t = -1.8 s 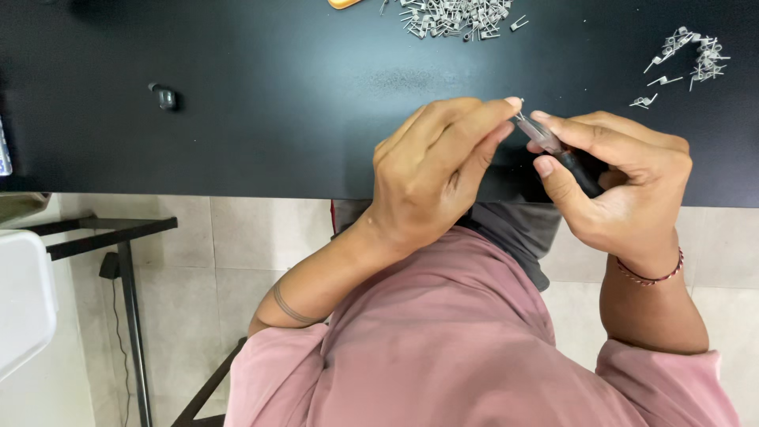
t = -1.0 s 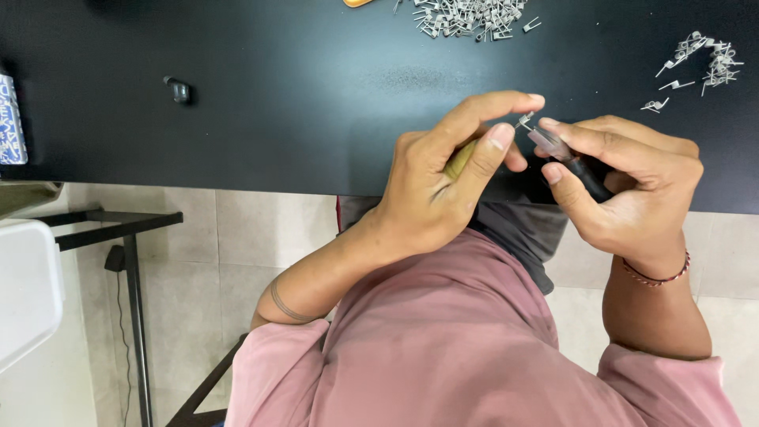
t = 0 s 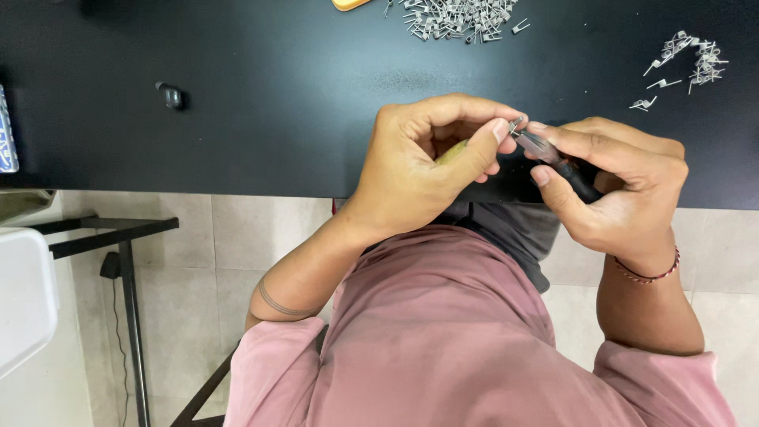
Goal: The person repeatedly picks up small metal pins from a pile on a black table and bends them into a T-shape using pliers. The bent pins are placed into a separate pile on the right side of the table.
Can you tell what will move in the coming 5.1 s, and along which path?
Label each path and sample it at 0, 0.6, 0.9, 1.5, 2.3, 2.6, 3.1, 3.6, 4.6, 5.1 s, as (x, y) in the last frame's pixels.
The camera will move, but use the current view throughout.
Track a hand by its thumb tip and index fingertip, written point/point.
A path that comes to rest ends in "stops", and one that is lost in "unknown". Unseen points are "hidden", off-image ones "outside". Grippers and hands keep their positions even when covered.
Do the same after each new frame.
black-handled pliers: (555, 158) (585, 186) (585, 191) (586, 185) (578, 177) (569, 177) (573, 155) (588, 128) (537, 182) (545, 189)
yellow-handled rod tool with red collar: (454, 152) (460, 161) (463, 165) (471, 176) (449, 170) (456, 172) (451, 166) (456, 166) (431, 157) (431, 154)
small coiled metal pin: (515, 126) (530, 146) (529, 153) (523, 161) (516, 148) (517, 155) (521, 138) (540, 141) (502, 147) (501, 143)
left hand: (502, 129)/(522, 122) (505, 149)/(519, 129) (510, 158)/(514, 145) (517, 165)/(512, 158) (503, 151)/(507, 142) (508, 155)/(515, 147) (507, 140)/(516, 137) (527, 155)/(539, 129) (493, 143)/(500, 139) (485, 138)/(493, 133)
right hand: (533, 160)/(542, 138) (559, 179)/(577, 149) (558, 180)/(579, 156) (559, 173)/(571, 151) (550, 172)/(561, 144) (538, 176)/(548, 145) (554, 165)/(554, 135) (550, 145)/(563, 125) (527, 173)/(545, 151) (536, 179)/(553, 161)

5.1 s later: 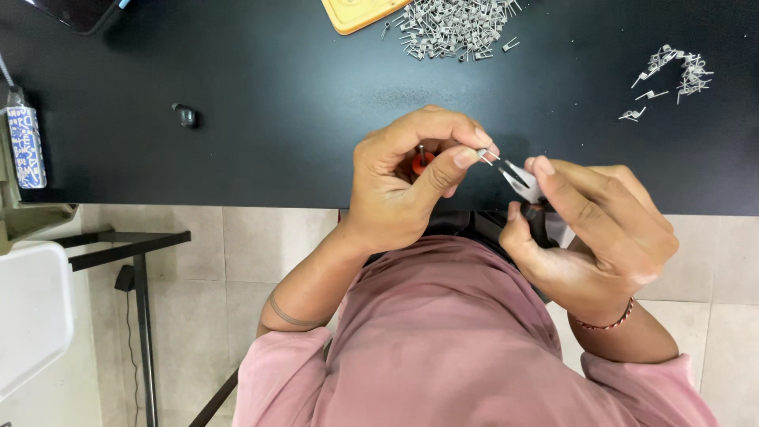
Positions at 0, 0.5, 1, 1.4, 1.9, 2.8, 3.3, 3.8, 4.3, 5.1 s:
black-handled pliers: (534, 197) (520, 204) (528, 199) (587, 175) (674, 126) (655, 145) (628, 174) (549, 158) stops
yellow-handled rod tool with red collar: (421, 165) (427, 167) (430, 166) (416, 136) (426, 125) (517, 176) (498, 176) (441, 154) (444, 158) (449, 137)
small coiled metal pin: (629, 115) (629, 115) (629, 115) (629, 115) (629, 115) (582, 141) (557, 152) (500, 118) (504, 120) (495, 112)
left hand: (471, 149)/(477, 144) (482, 158)/(488, 153) (483, 155)/(492, 148) (446, 96)/(433, 24) (456, 114)/(455, 62) (542, 180)/(560, 142) (538, 175)/(541, 146) (483, 136)/(494, 113) (485, 139)/(492, 108) (481, 127)/(487, 102)
right hand: (526, 188)/(538, 170) (515, 190)/(525, 174) (518, 187)/(535, 167) (565, 177)/(601, 139) (653, 116)/(659, 135) (577, 138)/(593, 139) (559, 144)/(575, 154) (527, 177)/(533, 131) (520, 163)/(532, 127) (524, 161)/(528, 130)

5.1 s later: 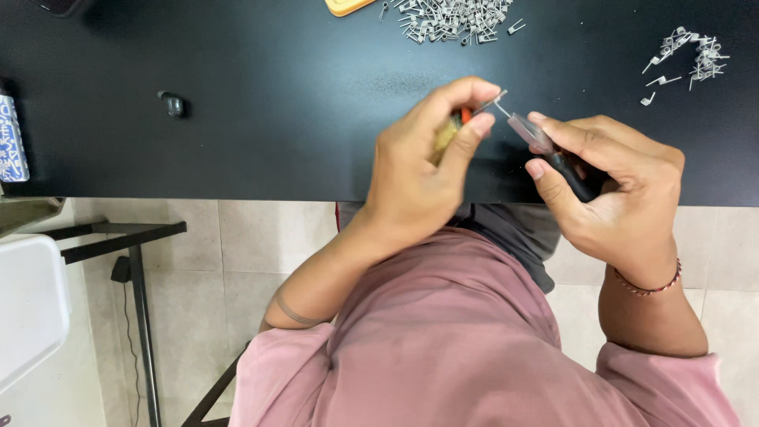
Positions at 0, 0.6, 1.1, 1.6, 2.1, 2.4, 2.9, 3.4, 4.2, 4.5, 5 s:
black-handled pliers: (550, 152) (555, 155) (555, 149) (562, 158) (555, 162) (552, 163) (576, 188) (579, 188) (579, 202) (577, 183) (566, 181)
yellow-handled rod tool with red collar: (449, 130) (446, 146) (450, 153) (454, 160) (452, 157) (451, 155) (456, 169) (463, 184) (468, 230) (462, 209) (453, 177)
small coiled metal pin: (498, 102) (506, 113) (513, 108) (515, 124) (508, 131) (507, 130) (513, 152) (514, 158) (516, 193) (512, 152) (514, 159)
left hand: (484, 120)/(491, 93) (484, 133)/(500, 107) (498, 123)/(504, 106) (496, 143)/(508, 114) (497, 137)/(517, 127) (497, 131)/(510, 117) (495, 154)/(508, 135) (506, 160)/(509, 148) (513, 194)/(512, 194) (501, 158)/(505, 150) (513, 159)/(517, 150)
right hand: (528, 155)/(534, 122) (532, 156)/(537, 126) (533, 152)/(539, 121) (534, 157)/(543, 129) (530, 160)/(535, 134) (526, 167)/(535, 137) (552, 185)/(570, 153) (551, 181)/(573, 151) (543, 202)/(551, 169) (549, 184)/(557, 152) (539, 181)/(549, 150)

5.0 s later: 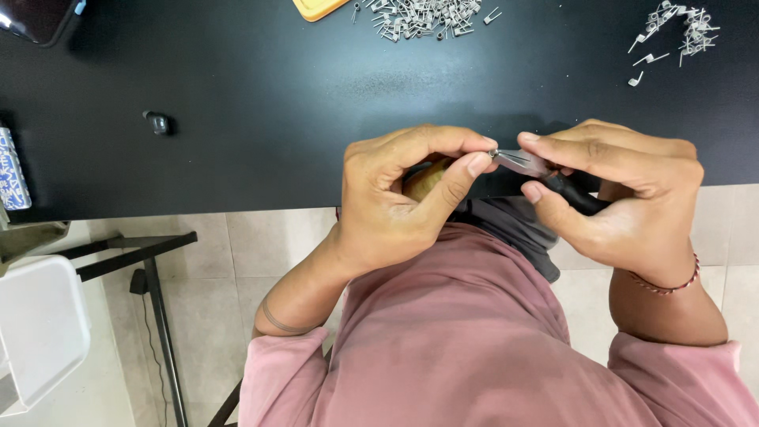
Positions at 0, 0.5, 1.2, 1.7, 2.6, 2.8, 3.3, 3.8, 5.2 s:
black-handled pliers: (548, 173) (556, 145) (549, 139) (521, 184) (512, 183) (527, 186) (627, 136) (650, 120) (732, 113)
yellow-handled rod tool with red collar: (426, 179) (425, 172) (423, 171) (411, 164) (410, 162) (402, 150) (397, 126) (412, 163) (391, 152)
small coiled metal pin: (495, 153) (492, 141) (504, 165) (479, 151) (474, 143) (469, 122) hidden hidden hidden
left hand: (484, 157)/(488, 148) (478, 146)/(486, 139) (492, 165)/(503, 155) (463, 149)/(469, 143) (458, 143)/(462, 136) (452, 123)/(456, 114) (422, 114)/(417, 47) (449, 154)/(461, 118) (421, 141)/(438, 100)
right hand: (521, 174)/(528, 142) (544, 162)/(535, 128) (514, 167)/(524, 138) (509, 171)/(524, 150) (509, 165)/(512, 151) (518, 173)/(527, 153) (599, 146)/(643, 101) (619, 133)/(659, 93) (700, 125)/(719, 104)

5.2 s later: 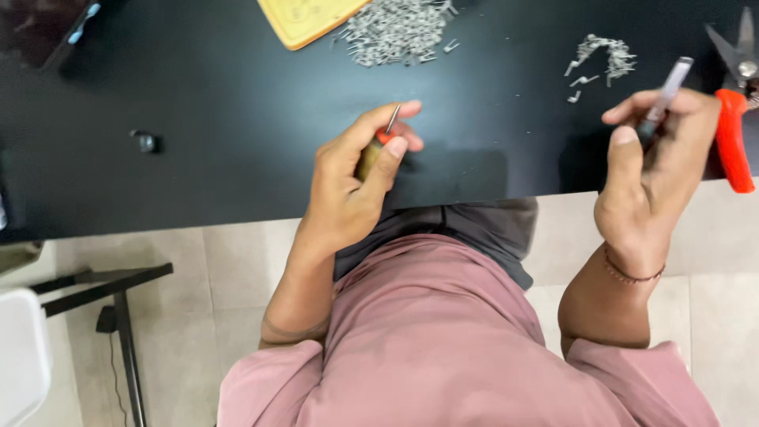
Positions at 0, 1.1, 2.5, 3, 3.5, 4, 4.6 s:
black-handled pliers: (655, 115) (599, 126) (510, 139) (498, 146) (500, 145) stops
yellow-handled rod tool with red collar: (372, 153) hidden (393, 147) (398, 150) (411, 128) (410, 162) (413, 168)
small coiled metal pin: (574, 97) (532, 122) (442, 108) (451, 114) (448, 97) (453, 115) (459, 118)
left hand: (398, 142)/(412, 107) (499, 158)/(512, 126) (438, 129)/(441, 101) (439, 131)/(444, 105) (435, 106)/(434, 91) (425, 127)/(450, 111) (430, 131)/(452, 113)
right hand: (631, 126)/(645, 109) (532, 119)/(547, 122) (494, 151)/(490, 110) (473, 148)/(478, 116) (482, 149)/(481, 120) (482, 154)/(481, 126) (484, 153)/(483, 126)

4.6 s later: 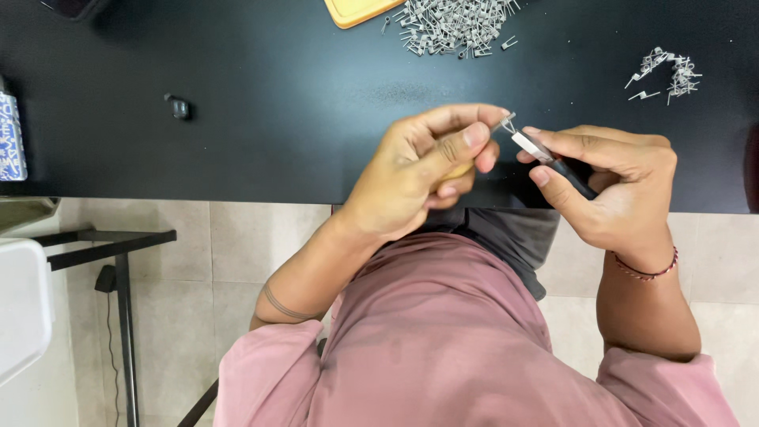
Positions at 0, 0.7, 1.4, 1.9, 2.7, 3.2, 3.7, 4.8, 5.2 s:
black-handled pliers: (550, 160) (550, 163) (546, 168) (545, 177) (574, 201) (573, 205) (566, 189) (556, 147) (559, 152)
yellow-handled rod tool with red collar: (457, 171) (458, 182) (444, 161) hidden hidden (468, 232) (440, 178) (447, 175) (449, 173)
small coiled metal pin: (508, 122) (510, 131) (503, 138) (505, 139) (517, 176) (515, 198) (507, 160) (510, 154) (524, 175)
left hand: (482, 135)/(505, 117) (484, 144)/(508, 132) (493, 141)/(512, 134) (489, 132)/(498, 126) (511, 176)/(509, 164) (503, 196)/(510, 195) (493, 160)/(496, 153) (503, 154)/(506, 153) (514, 172)/(524, 165)
right hand: (528, 161)/(531, 134) (527, 164)/(531, 137) (523, 170)/(526, 142) (525, 185)/(535, 146) (545, 190)/(570, 164) (538, 201)/(550, 174) (538, 186)/(555, 155) (508, 157)/(533, 140) (528, 179)/(536, 152)

